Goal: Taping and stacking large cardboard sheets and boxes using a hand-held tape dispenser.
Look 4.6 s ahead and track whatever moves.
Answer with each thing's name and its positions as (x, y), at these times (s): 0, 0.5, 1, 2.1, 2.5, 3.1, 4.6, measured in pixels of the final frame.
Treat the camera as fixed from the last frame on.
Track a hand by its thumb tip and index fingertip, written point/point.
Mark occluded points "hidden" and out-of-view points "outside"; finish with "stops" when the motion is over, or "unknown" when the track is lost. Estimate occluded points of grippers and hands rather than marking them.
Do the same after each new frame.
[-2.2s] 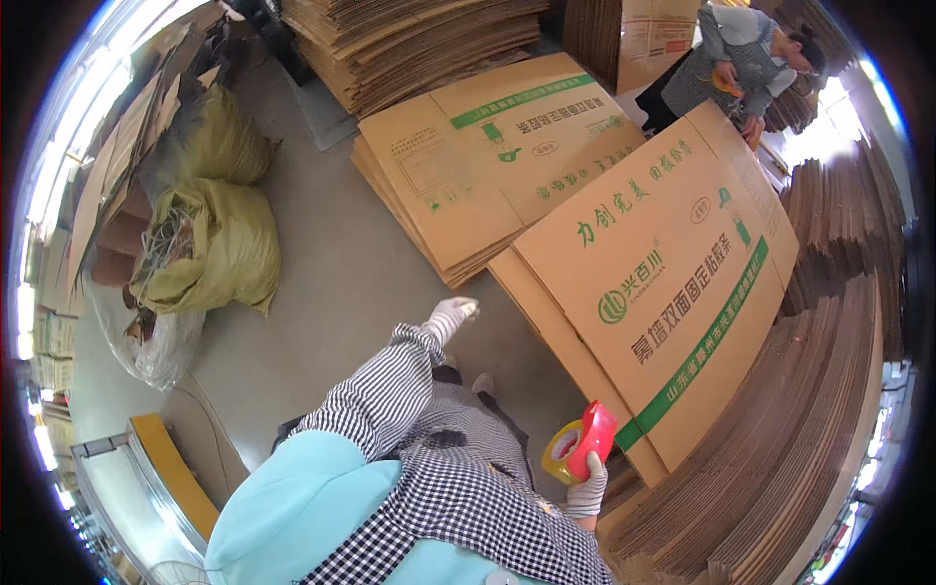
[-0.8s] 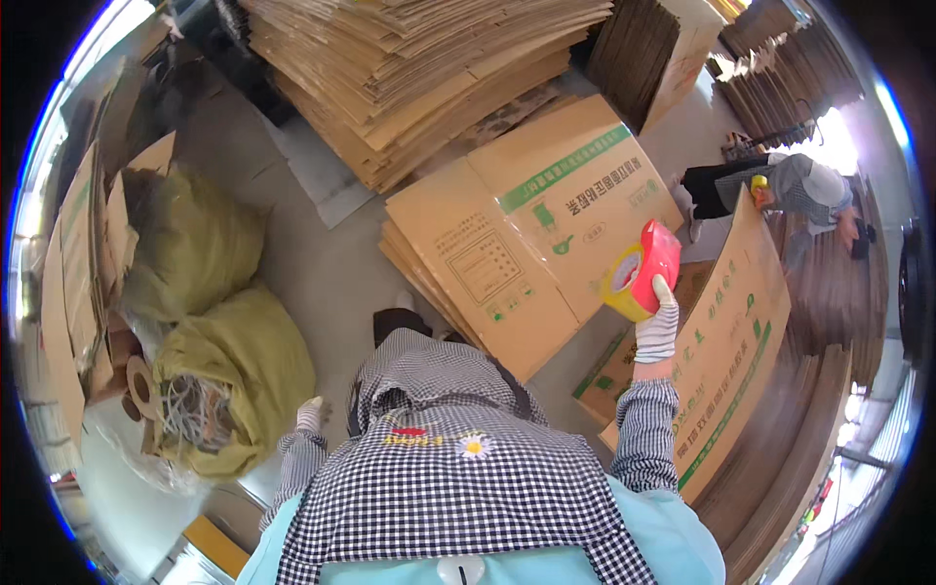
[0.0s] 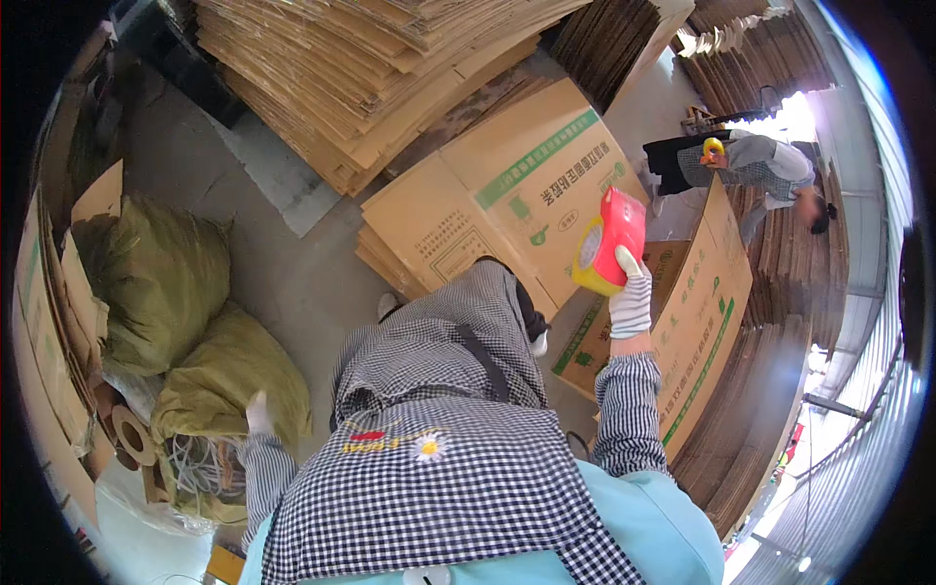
red tape dispenser with yellow roll: (611, 243) (634, 268) (630, 270) (593, 392) (611, 442) (613, 469) (626, 521)
left hand: (265, 390)/(271, 389) (308, 383)/(311, 380) (299, 344)/(302, 341) (311, 301)/(312, 301) (389, 350)/(389, 347) (409, 306)/(409, 302) (598, 483)/(587, 485)
right hand: (623, 254)/(617, 242) (649, 265)/(639, 257) (641, 271)/(635, 259) (597, 394)/(596, 392) (607, 449)/(610, 439) (615, 480)/(614, 467) (632, 528)/(624, 515)

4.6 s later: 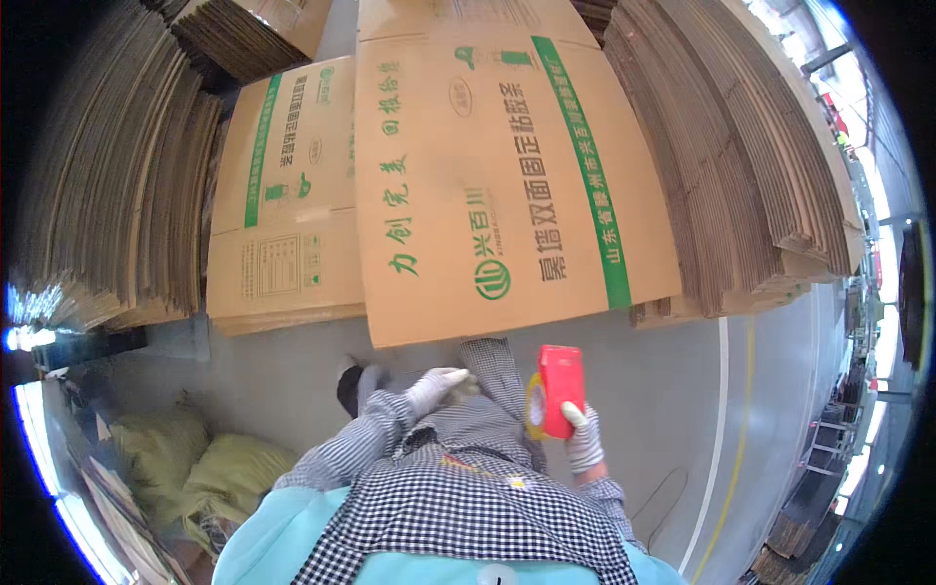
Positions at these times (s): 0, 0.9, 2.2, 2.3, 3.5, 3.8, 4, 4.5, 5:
red tape dispenser with yellow roll: (556, 390) (644, 355) (593, 343) (616, 341) (646, 241) (660, 259) (724, 250) (685, 285) (680, 290)
flattened cardboard box with green print: (505, 168) (505, 168) (519, 212) (520, 216) (523, 189) (517, 181) (539, 138) (524, 127) (516, 122)
left hand: (464, 366)/(471, 377) (580, 331)/(596, 314) (453, 343)/(460, 344) (448, 345)/(452, 347) (514, 308)/(499, 305) (568, 326)/(562, 312) (600, 243)/(588, 230) (519, 256)/(508, 253) (542, 254)/(525, 258)
right hand: (567, 398)/(555, 381) (656, 391)/(656, 359) (613, 361)/(614, 333) (635, 352)/(636, 327) (644, 267)/(652, 247) (662, 286)/(664, 263) (717, 283)/(736, 251) (690, 306)/(686, 284) (687, 306)/(680, 283)

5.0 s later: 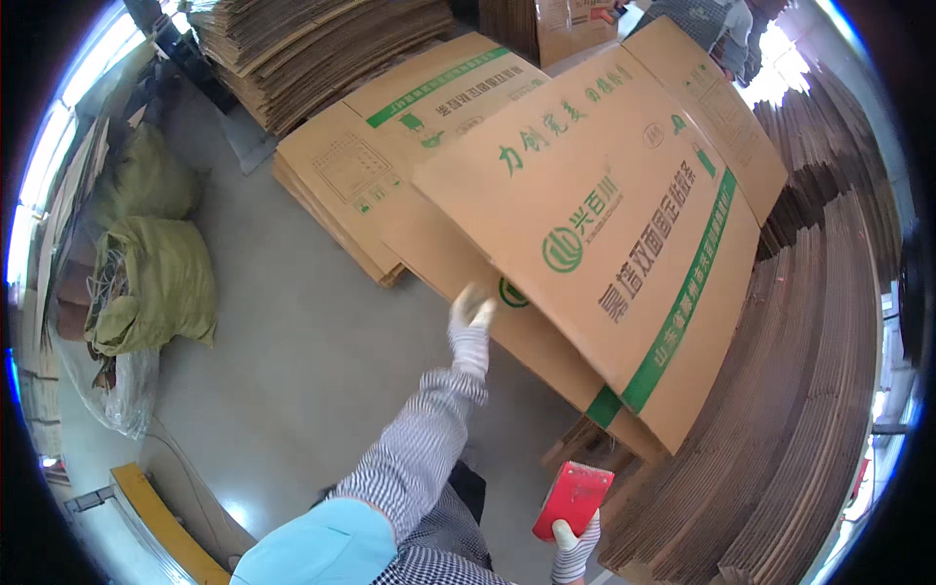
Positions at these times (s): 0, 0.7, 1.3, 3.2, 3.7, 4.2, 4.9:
red tape dispenser with yellow roll: (572, 500) (518, 435) (485, 429) (572, 395) (714, 533) (672, 533) (537, 490)
flattened cardboard box with green print: (622, 205) (622, 205) (622, 205) (622, 205) (682, 178) (643, 247) (527, 264)
left hand: (492, 300)/(476, 288) (455, 386)/(470, 406) (441, 342)/(441, 347) (471, 420)/(477, 413) (621, 265)/(620, 266) (492, 466)/(493, 451) (425, 392)/(434, 384)
right hand: (558, 522)/(581, 495) (509, 463)/(531, 434) (484, 449)/(507, 427) (550, 418)/(581, 403) (691, 552)/(716, 531) (632, 549)/(672, 537) (509, 495)/(540, 493)

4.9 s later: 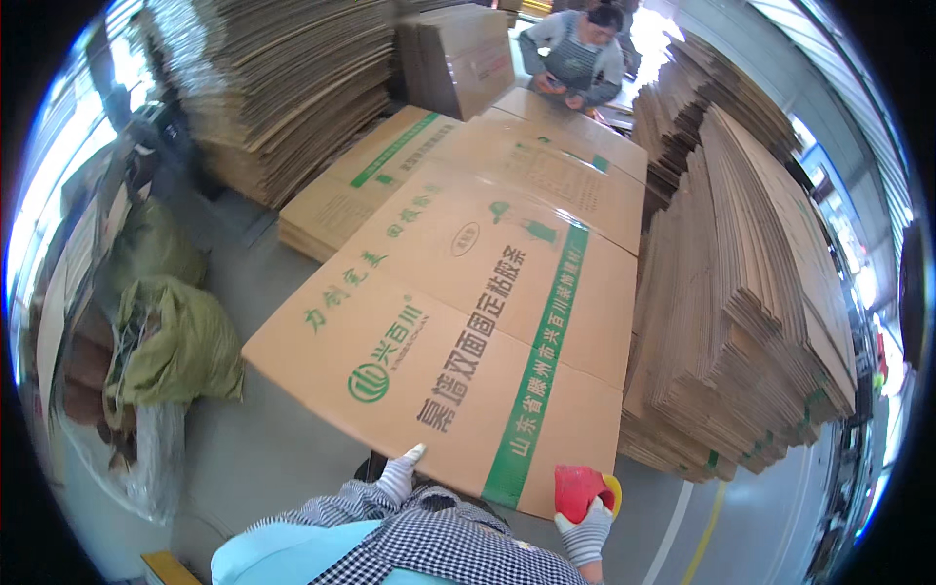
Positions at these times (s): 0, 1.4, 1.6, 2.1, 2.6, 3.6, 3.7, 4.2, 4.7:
red tape dispenser with yellow roll: (585, 493) (571, 515) (556, 508) (562, 425) (582, 423) (605, 436) (598, 471) (604, 379) (599, 268)
flattened cardboard box with green print: (475, 300) (506, 301) (504, 281) (516, 202) (523, 162) (437, 203) stops
flattened cardboard box with green print: (578, 135) (578, 135) (578, 135) (578, 135) (616, 317) (563, 159) (561, 177) (537, 206) (537, 206)
left hand: (419, 444)/(423, 439) (438, 456)/(429, 446) (427, 441)/(417, 431) (434, 298)/(441, 306) (460, 222)/(453, 222) (527, 281)/(543, 264) (504, 313)/(513, 287) (590, 349)/(583, 356) (583, 217)/(597, 243)
right hand: (559, 515)/(589, 494) (544, 532)/(570, 517) (538, 517)/(565, 506) (529, 438)/(564, 426) (561, 421)/(587, 429) (590, 439)/(605, 441) (581, 474)/(599, 474) (629, 380)/(611, 380) (607, 276)/(605, 273)

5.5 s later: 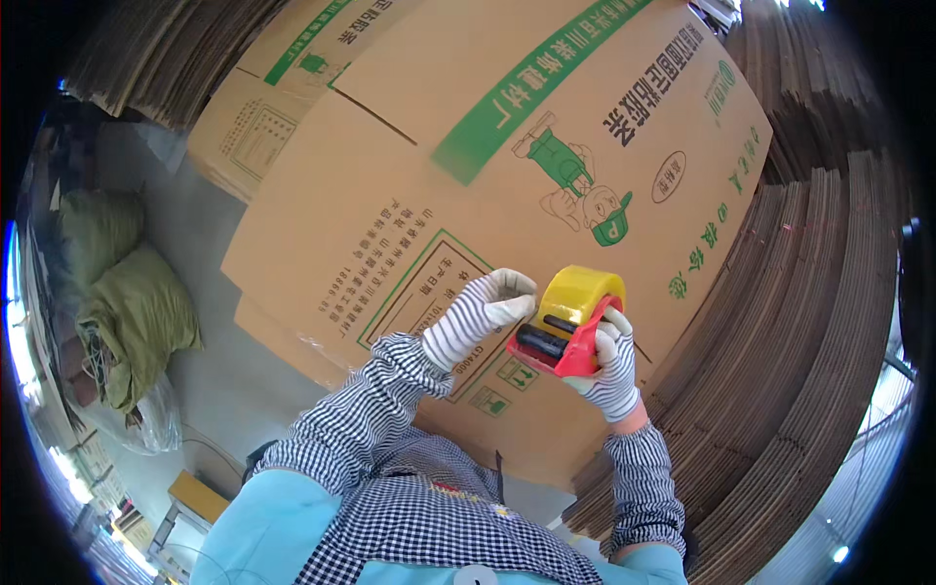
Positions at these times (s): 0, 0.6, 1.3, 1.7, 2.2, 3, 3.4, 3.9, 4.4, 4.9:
red tape dispenser with yellow roll: (570, 322) (557, 297) (550, 265) (631, 343) (525, 430) (407, 441) (453, 495) (466, 494) (402, 558) (395, 543)
flattened cardboard box with green print: (285, 339) (285, 339) (285, 339) (285, 339) (285, 339) (285, 339) (285, 339) (285, 339) (285, 339) (197, 332)
flattened cardboard box with green print: (519, 183) (519, 183) (519, 183) (519, 183) (519, 183) (519, 183) (519, 183) (519, 183) (362, 259) (395, 268)
left hand: (530, 303)/(533, 290) (525, 266)/(525, 260) (411, 152)/(424, 150) (428, 154)/(445, 156) (438, 365)/(461, 369) (244, 319)/(227, 302) (255, 353)/(271, 346) (305, 334)/(321, 328) (289, 322)/(303, 313) (306, 374)/(325, 387)
right hand: (557, 370)/(583, 336) (551, 341)/(573, 298) (551, 266)/(573, 271) (622, 338)/(638, 334) (529, 448)/(539, 421) (395, 443)/(432, 437) (438, 492)/(459, 482) (445, 496)/(470, 495) (399, 553)/(419, 557) (392, 545)/(404, 549)

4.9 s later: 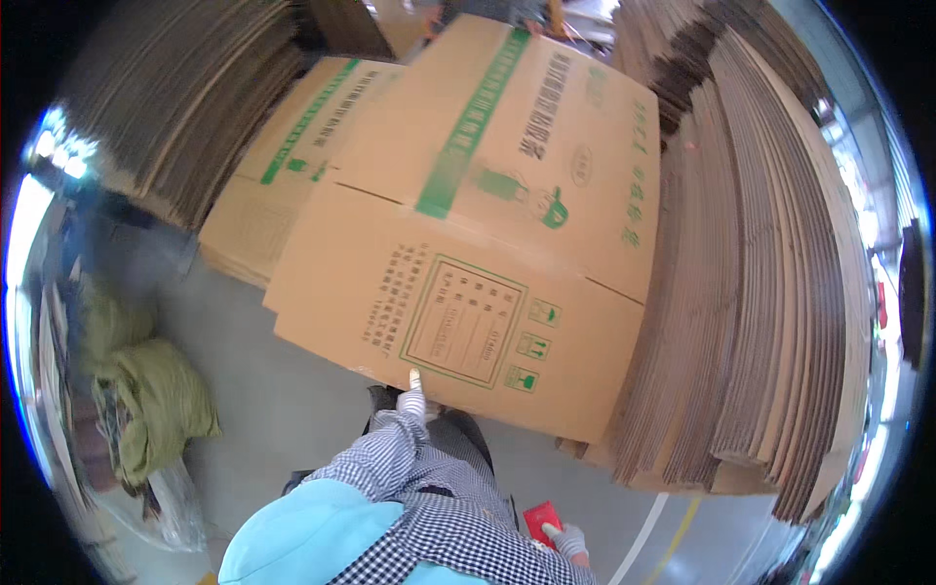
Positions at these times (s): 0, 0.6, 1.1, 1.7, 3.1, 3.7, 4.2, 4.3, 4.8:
red tape dispenser with yellow roll: (544, 525) (561, 484) (573, 450) (495, 481) (575, 469) (628, 532) hidden hidden hidden
flattened cardboard box with green print: (300, 333) (215, 189) hidden hidden hidden hidden hidden hidden hidden
flattened cardboard box with green print: (490, 219) (449, 187) (355, 131) (318, 134) stops
bunch of flattened printed cardboard boxes: (819, 219) (819, 219) (819, 219) (819, 219) (831, 260) (812, 212) (758, 292) (755, 310) (631, 231)
left hand: (413, 370)/(432, 383) (397, 308)/(403, 308) (268, 283)/(282, 280) (496, 216)/(501, 195) (781, 363)/(807, 335) (733, 164)/(721, 151) (476, 223)/(490, 206) (468, 243)/(481, 227) (298, 287)/(301, 283)
right hand: (543, 525)/(553, 530) (577, 463)/(588, 467) (565, 443)/(573, 450) (503, 477)/(500, 489) (577, 474)/(572, 467) (632, 552)/(638, 529) (708, 571)/(716, 540) (696, 575)/(700, 548) (651, 492)/(642, 471)

